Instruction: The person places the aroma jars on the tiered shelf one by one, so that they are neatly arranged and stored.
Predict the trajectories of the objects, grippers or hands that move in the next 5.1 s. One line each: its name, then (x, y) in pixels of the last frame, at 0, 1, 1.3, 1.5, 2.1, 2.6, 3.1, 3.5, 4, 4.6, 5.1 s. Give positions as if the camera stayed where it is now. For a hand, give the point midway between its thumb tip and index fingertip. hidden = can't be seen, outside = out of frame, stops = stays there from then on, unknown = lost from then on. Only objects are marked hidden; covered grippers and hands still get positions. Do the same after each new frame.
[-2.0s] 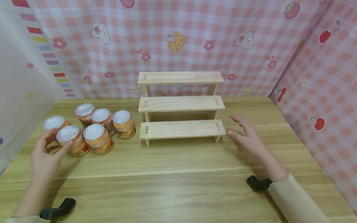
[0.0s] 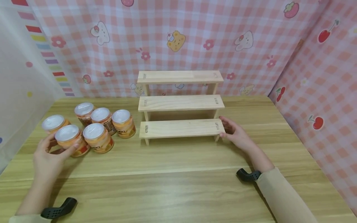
orange aroma jar with white lid: (73, 140) (60, 119) (70, 109) (79, 103) (110, 85) (128, 69) (141, 57) (147, 54) (157, 55) (163, 63) (163, 63)
left hand: (74, 136) (63, 114) (72, 105) (80, 98) (111, 80) (128, 64) (141, 51) (149, 49) (157, 51) (163, 57) (163, 58)

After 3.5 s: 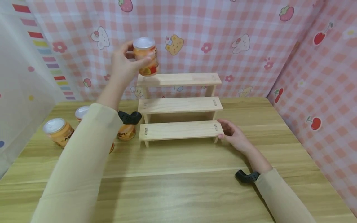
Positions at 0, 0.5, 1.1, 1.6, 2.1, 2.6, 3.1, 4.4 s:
orange aroma jar with white lid: (146, 57) (156, 59) (161, 66) stops
left hand: (147, 52) (156, 54) (162, 60) (162, 61) (155, 61) (135, 77) (105, 98) (40, 125)

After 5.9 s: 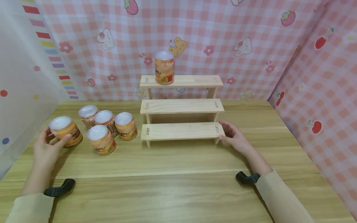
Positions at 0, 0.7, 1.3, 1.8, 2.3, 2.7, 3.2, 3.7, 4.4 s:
orange aroma jar with white lid: (66, 131) (59, 121) (75, 111) (99, 100) (126, 88) (154, 83) (180, 77) (194, 71) (199, 65)
left hand: (67, 127) (62, 118) (77, 109) (100, 97) (127, 86) (152, 80) (179, 74) (192, 67) (196, 63)

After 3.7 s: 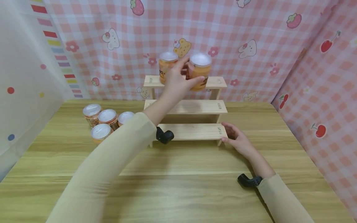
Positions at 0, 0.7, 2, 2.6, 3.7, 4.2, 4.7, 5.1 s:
left hand: (196, 68) (201, 64) (197, 65) (198, 72) (155, 102) (124, 109) (101, 118) (95, 122)

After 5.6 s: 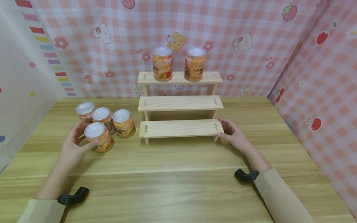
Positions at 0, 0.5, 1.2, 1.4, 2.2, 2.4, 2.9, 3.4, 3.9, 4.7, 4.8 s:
orange aroma jar with white lid: (100, 137) (100, 138) (98, 137) (96, 136) (93, 129) (96, 127) (111, 117) (128, 104) (144, 95) (162, 90) (163, 91)
left hand: (96, 129) (101, 134) (99, 133) (97, 132) (94, 126) (97, 123) (111, 113) (128, 100) (143, 91) (161, 87) (162, 87)

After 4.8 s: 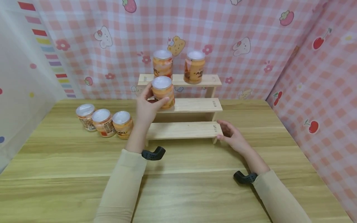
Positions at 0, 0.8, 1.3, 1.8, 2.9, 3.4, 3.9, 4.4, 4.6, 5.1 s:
left hand: (162, 89) (165, 89) (165, 90) (160, 93) (101, 101) (78, 104) (81, 113) (85, 114) (86, 114) (88, 113)

